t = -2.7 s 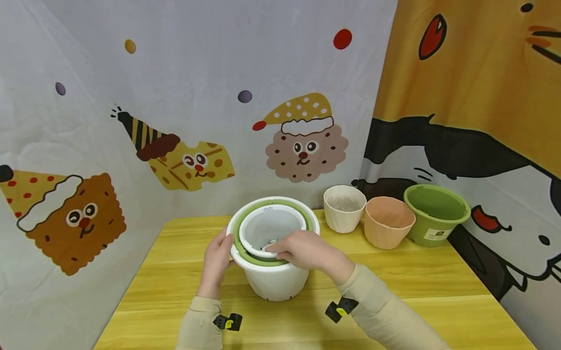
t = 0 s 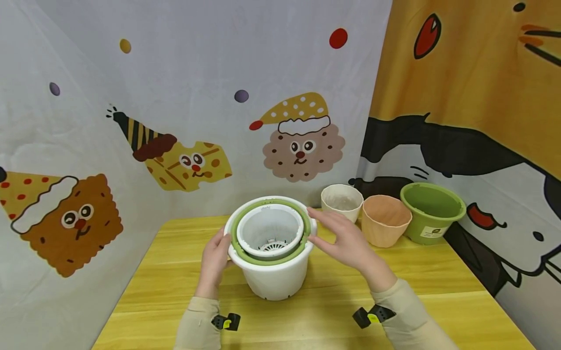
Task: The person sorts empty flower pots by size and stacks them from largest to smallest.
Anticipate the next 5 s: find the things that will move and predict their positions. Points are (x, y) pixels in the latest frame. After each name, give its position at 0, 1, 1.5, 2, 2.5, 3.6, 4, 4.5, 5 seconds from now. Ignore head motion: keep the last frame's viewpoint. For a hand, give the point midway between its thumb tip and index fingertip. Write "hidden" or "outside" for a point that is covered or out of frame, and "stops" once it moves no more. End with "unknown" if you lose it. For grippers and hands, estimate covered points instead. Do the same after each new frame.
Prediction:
right hand: (310, 225) (346, 228) (367, 231) (397, 226) (427, 217) (476, 211) (478, 214) (475, 213) (468, 215)

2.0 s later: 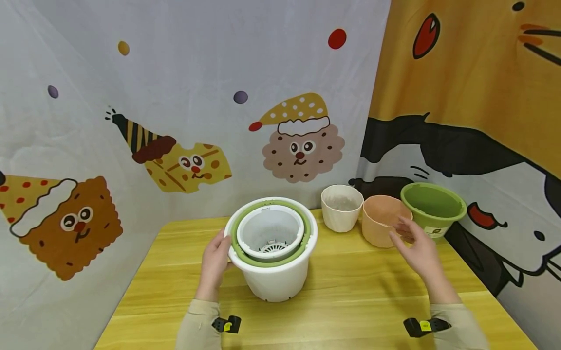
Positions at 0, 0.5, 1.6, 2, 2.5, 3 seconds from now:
right hand: (397, 226) (427, 218) (476, 211) (479, 214) (475, 213) (468, 215)

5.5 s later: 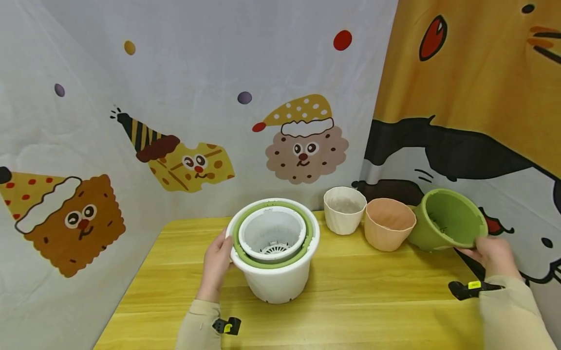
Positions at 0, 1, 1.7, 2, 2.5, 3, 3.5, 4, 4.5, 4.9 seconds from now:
smaller green plastic pot: hidden (458, 213) (463, 197) (450, 189) (432, 186) (411, 183) (391, 183) (371, 181) (352, 177) (333, 176)

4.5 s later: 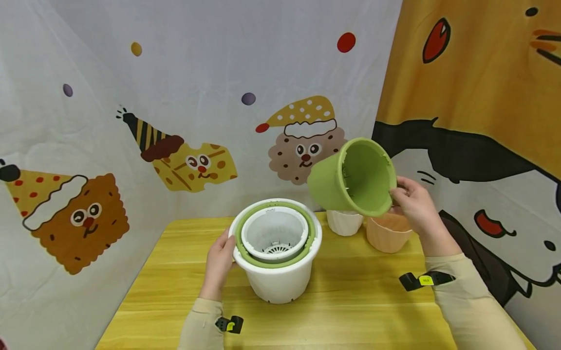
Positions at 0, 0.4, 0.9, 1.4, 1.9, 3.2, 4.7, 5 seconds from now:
smaller green plastic pot: (354, 178) (336, 177) (311, 183) (295, 194) (286, 204) (277, 214) (276, 221) (276, 221)
right hand: (391, 182) (373, 179) (347, 182) (331, 186) (320, 188) (305, 197) (305, 202) (305, 203)

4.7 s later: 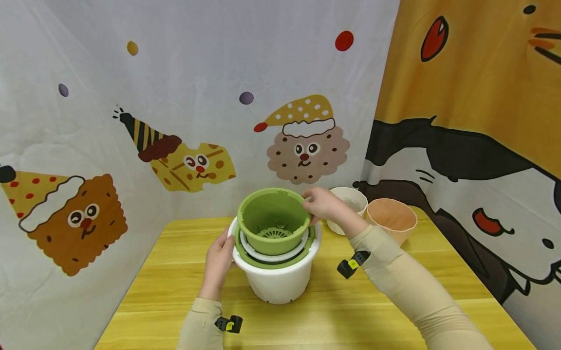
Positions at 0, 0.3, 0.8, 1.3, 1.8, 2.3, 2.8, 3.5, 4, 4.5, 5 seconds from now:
right hand: (303, 202) (303, 202) (301, 204) (300, 209) (301, 213) (302, 214) (305, 210) (317, 209) (339, 213) (354, 217) (374, 219)

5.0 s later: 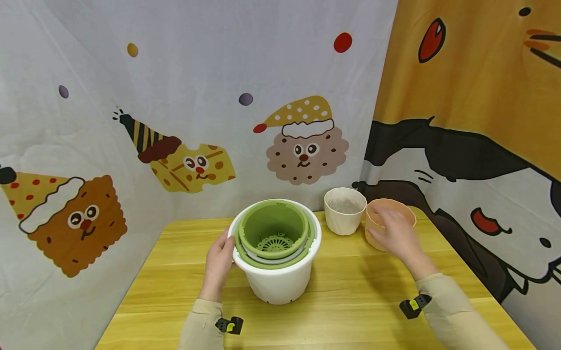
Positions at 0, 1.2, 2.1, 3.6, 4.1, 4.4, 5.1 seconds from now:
peach ribbed pot: (390, 223) (390, 223) (390, 224) (393, 226) (398, 224) (402, 214) (395, 193)
right hand: (373, 219) (386, 227) (388, 231) (394, 233) (402, 231) (408, 223) (406, 207)

